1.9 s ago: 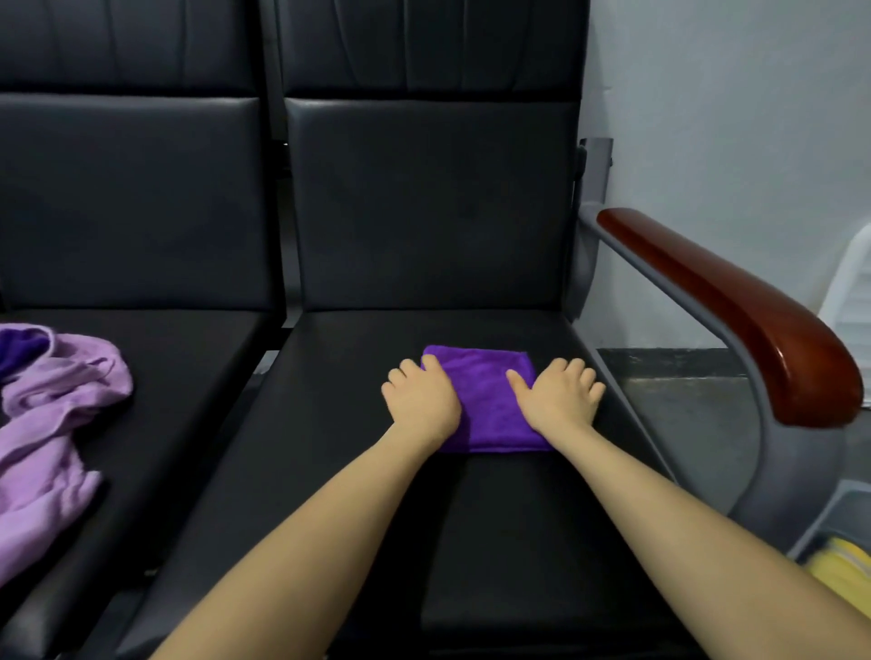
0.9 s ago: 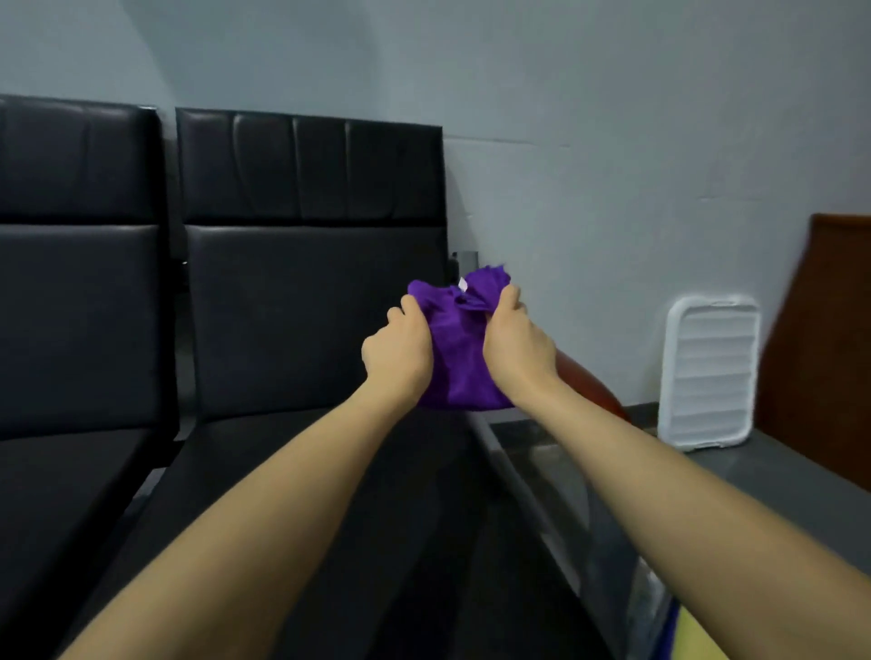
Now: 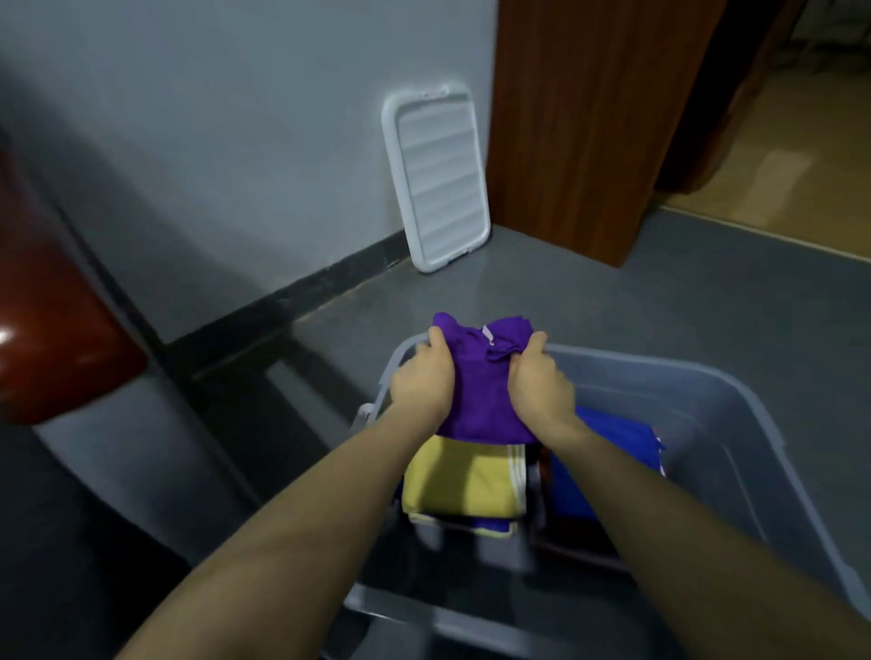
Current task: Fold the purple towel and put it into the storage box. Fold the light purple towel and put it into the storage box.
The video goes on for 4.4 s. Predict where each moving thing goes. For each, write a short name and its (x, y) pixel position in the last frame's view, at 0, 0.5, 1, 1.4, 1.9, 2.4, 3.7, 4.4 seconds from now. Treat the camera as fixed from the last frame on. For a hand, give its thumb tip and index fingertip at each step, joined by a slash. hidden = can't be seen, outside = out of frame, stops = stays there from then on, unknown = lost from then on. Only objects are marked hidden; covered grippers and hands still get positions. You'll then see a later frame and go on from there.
purple towel: (482, 382) (476, 442) (467, 444) (466, 454) (466, 454) hidden hidden hidden
left hand: (430, 351)/(430, 339) (440, 424)/(442, 405) (442, 450)/(442, 414) (434, 409)/(431, 391) (342, 149)/(340, 160) outside unknown
right hand: (523, 349)/(533, 347) (492, 429)/(506, 417) (491, 469)/(490, 449) (490, 393)/(493, 383) (433, 188)/(430, 197) outside unknown

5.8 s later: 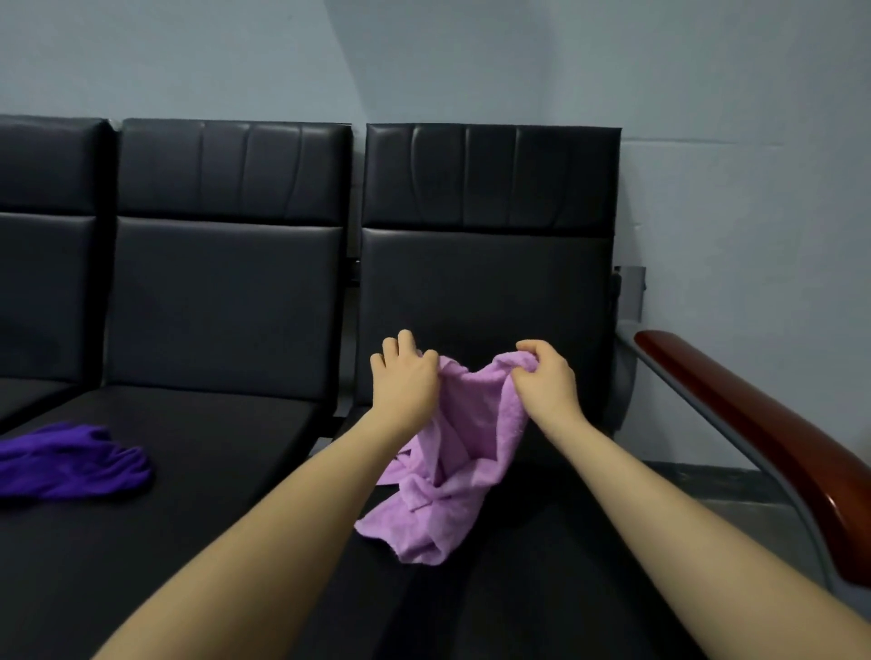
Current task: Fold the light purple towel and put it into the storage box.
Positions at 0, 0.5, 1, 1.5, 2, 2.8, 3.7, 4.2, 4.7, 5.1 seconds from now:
light purple towel: (452, 456) (442, 464) (450, 401) (484, 370) (489, 398) (499, 356) (490, 399) (484, 373) (479, 374) (481, 353)
left hand: (423, 367)/(421, 364) (397, 377)/(389, 384) (373, 262)/(379, 273) (347, 205)/(348, 201) (388, 260)/(405, 251) (383, 212)/(391, 190) (396, 276)/(393, 270) (367, 244)/(375, 237) (360, 233)/(366, 229) (355, 200)/(363, 208)
right hand: (521, 369)/(518, 345) (511, 367)/(519, 389) (564, 263)/(558, 278) (622, 227)/(624, 211) (631, 266)/(619, 221) (673, 215)/(677, 182) (656, 274)/(640, 275) (664, 244)/(655, 236) (668, 241)/(647, 240) (651, 207)/(639, 204)

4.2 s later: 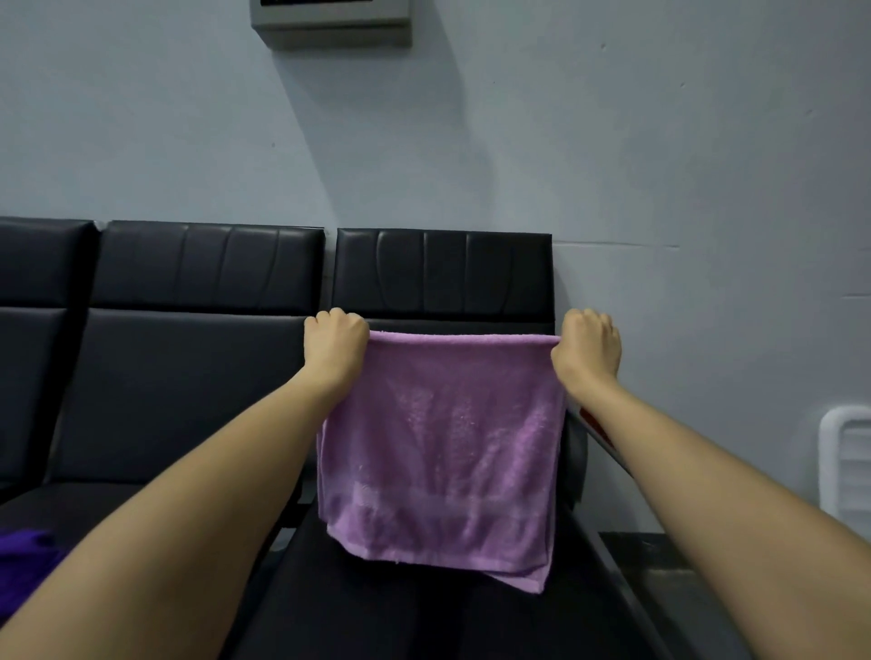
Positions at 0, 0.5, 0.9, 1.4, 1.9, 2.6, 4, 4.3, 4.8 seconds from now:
light purple towel: (442, 452) (438, 453) (439, 434) (436, 462) (435, 472) (441, 429) (443, 558) (431, 556) (426, 571)
left hand: (336, 339)/(344, 331) (330, 330)/(336, 325) (327, 304)/(334, 310) (322, 333)/(328, 331) (326, 383)/(339, 379) (344, 371)/(361, 365) (380, 471)/(352, 476) (364, 524)/(333, 514) (336, 529)/(335, 502)
right hand: (582, 337)/(576, 329) (585, 334)/(570, 333) (569, 308)/(561, 304) (561, 334)/(559, 331) (554, 374)/(530, 377) (551, 381)/(534, 368) (523, 496)/(539, 491) (451, 519)/(450, 499) (431, 563)/(431, 534)

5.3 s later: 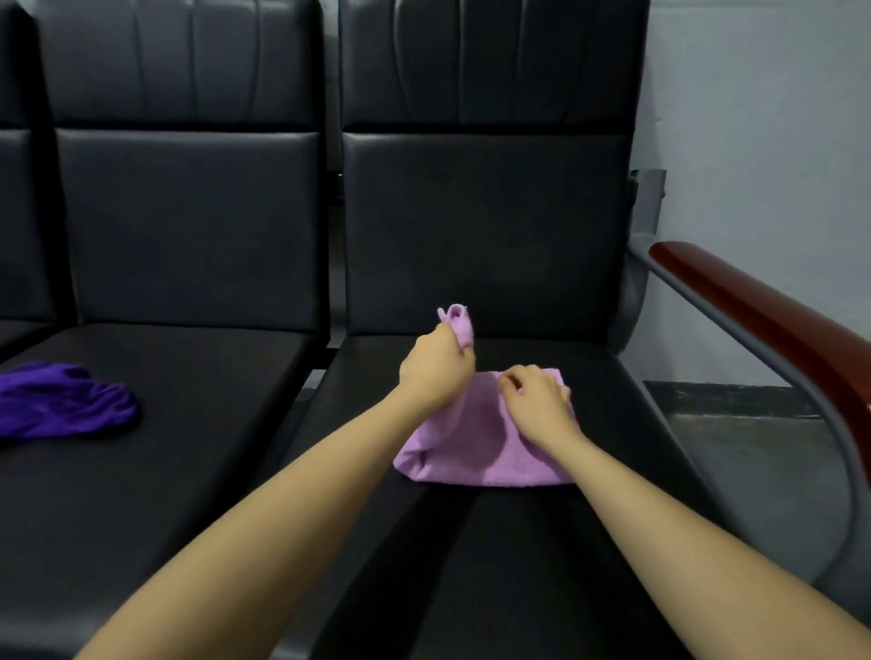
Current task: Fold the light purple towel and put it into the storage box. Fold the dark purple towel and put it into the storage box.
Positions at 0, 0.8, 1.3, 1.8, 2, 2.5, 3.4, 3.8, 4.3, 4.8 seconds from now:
light purple towel: (479, 429) (505, 425) (545, 380) outside outside outside outside outside stops
left hand: (463, 328)/(456, 349) (469, 397)/(452, 378) (497, 345)/(491, 334) outside outside outside outside outside outside (719, 223)/(717, 221)
right hand: (509, 377)/(501, 384) (528, 396)/(574, 403) (574, 335)/(596, 320) outside outside outside outside outside outside (778, 252)/(758, 261)

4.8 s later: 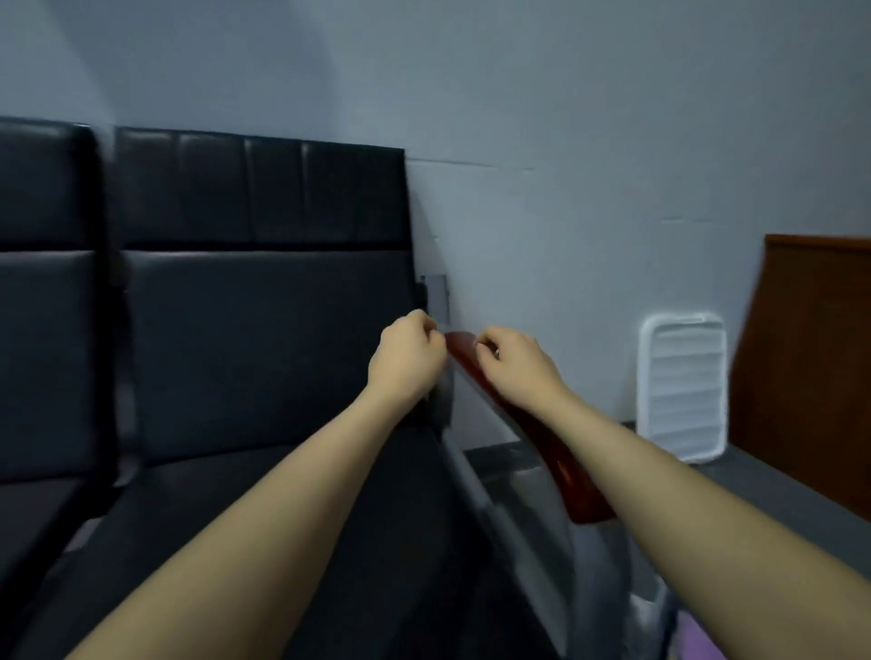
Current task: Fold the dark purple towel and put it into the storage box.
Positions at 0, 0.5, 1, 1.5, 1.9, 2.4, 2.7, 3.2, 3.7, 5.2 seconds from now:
dark purple towel: outside outside outside outside (84, 528) (274, 473) (288, 468) (274, 423) (263, 432) (277, 458)
left hand: (422, 330)/(428, 326) outside outside outside outside (141, 415)/(130, 422) (127, 421)/(140, 412) (111, 353)/(110, 340) (78, 344)/(88, 317) (75, 408)/(78, 439)
right hand: (473, 344)/(467, 351) (9, 497)/outside outside outside (44, 469)/(24, 473) (273, 404)/(269, 403) (344, 408)/(340, 405) (372, 329)/(366, 327) (369, 324)/(375, 315) (364, 370)/(347, 378)

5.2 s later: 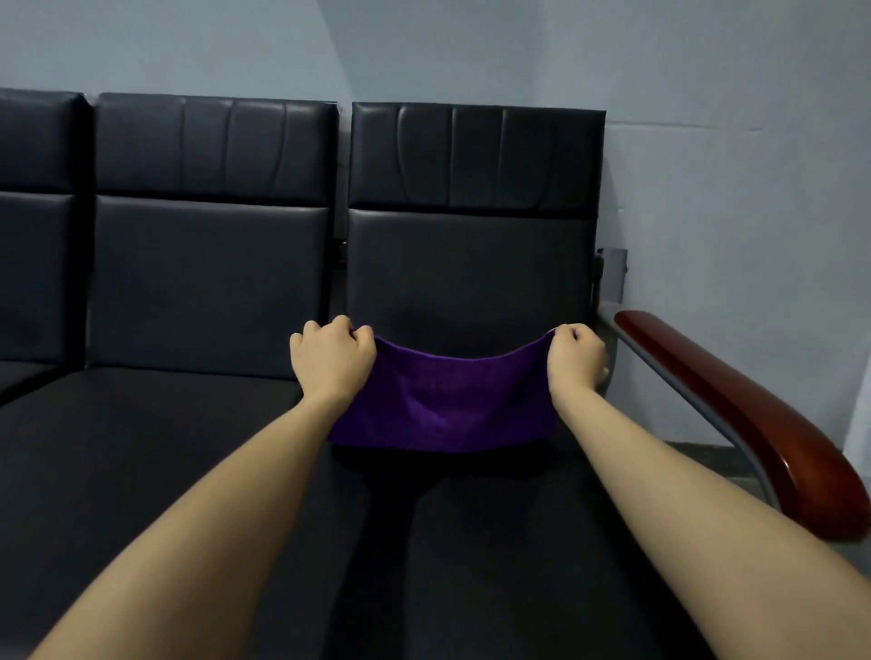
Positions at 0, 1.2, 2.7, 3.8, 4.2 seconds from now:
dark purple towel: (452, 401) (435, 456) (456, 460) (496, 404) (721, 338)
left hand: (354, 326)/(352, 350) (360, 421)/(332, 411) (503, 423)/(505, 442) (456, 374)/(441, 374) (667, 295)/(637, 295)
right hand: (568, 335)/(548, 340) (483, 412)/(489, 391) (513, 424)/(516, 444) (536, 369)/(555, 373) (794, 302)/(821, 311)

